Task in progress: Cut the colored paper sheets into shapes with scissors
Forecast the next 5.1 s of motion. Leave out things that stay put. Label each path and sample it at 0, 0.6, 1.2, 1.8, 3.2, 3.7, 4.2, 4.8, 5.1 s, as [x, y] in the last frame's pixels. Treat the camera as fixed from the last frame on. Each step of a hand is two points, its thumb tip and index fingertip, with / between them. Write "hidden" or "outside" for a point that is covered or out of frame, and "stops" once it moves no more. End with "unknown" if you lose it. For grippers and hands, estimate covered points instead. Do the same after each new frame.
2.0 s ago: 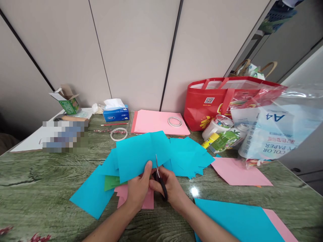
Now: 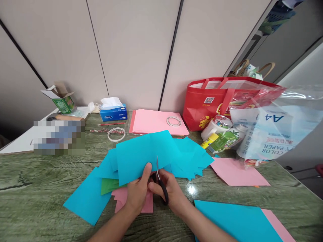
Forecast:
black-handled scissors: [160, 182] [161, 181] [158, 180] [161, 180] [161, 180] [162, 180] [163, 185] [167, 183] [167, 181]
blue paper sheet: [145, 155] [149, 155] [145, 154] [147, 157] [147, 156] [147, 156] [148, 157] [146, 157] [152, 154]
left hand: [149, 165]/[148, 162] [151, 165]/[152, 165] [148, 164]/[147, 162] [152, 165]/[149, 162] [152, 166]/[152, 170] [153, 166]/[151, 162] [149, 165]/[146, 157] [151, 167]/[146, 156] [151, 162]/[152, 150]
right hand: [148, 189]/[154, 183] [148, 189]/[153, 184] [145, 184]/[149, 182] [146, 183]/[151, 175] [146, 185]/[154, 182] [147, 184]/[156, 183] [149, 192]/[159, 188] [152, 189]/[165, 187] [153, 187]/[166, 185]

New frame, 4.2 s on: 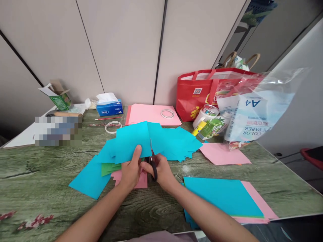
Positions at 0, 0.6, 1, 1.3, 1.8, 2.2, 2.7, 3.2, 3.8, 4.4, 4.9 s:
black-handled scissors: [152, 161] [155, 160] [156, 159] [155, 158] [155, 158] [156, 158] [155, 158] [155, 158] [155, 158] [178, 143] [165, 146]
blue paper sheet: [140, 141] [138, 142] [143, 139] [145, 139] [145, 138] [145, 138] [145, 138] [143, 139] [142, 139] [133, 140] [145, 157]
left hand: [139, 147]/[139, 142] [142, 148]/[138, 141] [141, 144]/[144, 136] [141, 143]/[144, 137] [141, 144]/[144, 136] [141, 144]/[147, 139] [143, 144]/[148, 142] [143, 145]/[151, 145] [145, 145]/[155, 149] [125, 136]/[124, 140] [138, 137]/[138, 147]
right hand: [140, 166]/[150, 165] [142, 164]/[154, 164] [143, 163]/[155, 163] [144, 161]/[153, 164] [144, 161]/[151, 164] [144, 161]/[150, 163] [144, 161]/[149, 163] [145, 160]/[150, 163] [144, 161]/[150, 165] [171, 139]/[171, 138] [158, 146]/[154, 141]

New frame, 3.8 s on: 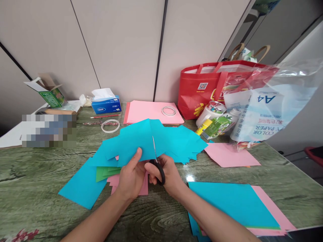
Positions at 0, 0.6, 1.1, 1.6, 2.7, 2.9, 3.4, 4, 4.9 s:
black-handled scissors: [157, 163] [183, 145] [168, 149] [174, 149] [145, 174] [148, 172] stops
blue paper sheet: [142, 141] [131, 142] [145, 161] [148, 142] [131, 135] [128, 134] [132, 137] stops
left hand: [144, 148]/[157, 152] [121, 138]/[121, 142] [137, 139]/[137, 150] [168, 178]/[163, 154] unknown
right hand: [144, 167]/[151, 171] [175, 141]/[175, 140] [160, 149]/[155, 143] [167, 141]/[167, 141] [137, 192]/[133, 174] [137, 185]/[134, 171] [138, 187]/[138, 170] stops

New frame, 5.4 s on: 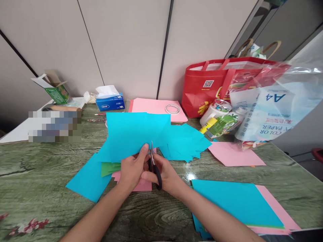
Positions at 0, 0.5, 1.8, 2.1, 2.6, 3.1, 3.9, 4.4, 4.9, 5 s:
left hand: [150, 145]/[151, 154] [149, 146]/[151, 154] [148, 147]/[149, 157] [147, 148]/[143, 164] [148, 148]/[146, 161] [147, 146]/[148, 151] [146, 147]/[147, 150] [146, 147]/[148, 151] [145, 147]/[147, 155] [147, 146]/[149, 154]
right hand: [143, 181]/[143, 165] [142, 180]/[145, 167] [143, 173]/[145, 168] [142, 173]/[146, 168] [143, 175]/[148, 168] [143, 171]/[145, 163] [144, 175]/[146, 165] [144, 173]/[148, 165] [143, 170]/[148, 167] [143, 169]/[146, 165]

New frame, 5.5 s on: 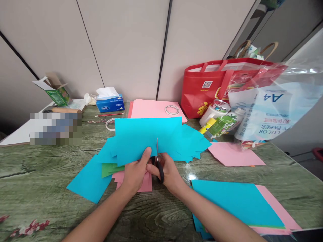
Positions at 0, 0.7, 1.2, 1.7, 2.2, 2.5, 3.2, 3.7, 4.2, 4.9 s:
black-handled scissors: [158, 162] [158, 162] [158, 162] [158, 161] [158, 160] [158, 161] [160, 157] [169, 154] [187, 144] [185, 150]
blue paper sheet: [147, 138] [146, 138] [146, 138] [147, 138] [148, 138] [148, 138] [140, 138] [136, 133] [122, 139] [124, 139]
small blue paper piece: hidden hidden hidden hidden hidden hidden [179, 141] [179, 141] [175, 133] [172, 143]
right hand: [146, 168]/[152, 158] [145, 166]/[153, 159] [144, 166]/[152, 158] [144, 166]/[151, 159] [145, 165]/[152, 163] [146, 163]/[151, 162] [150, 158]/[151, 160] [159, 150]/[158, 150] [179, 141]/[183, 139] [178, 143]/[185, 137]

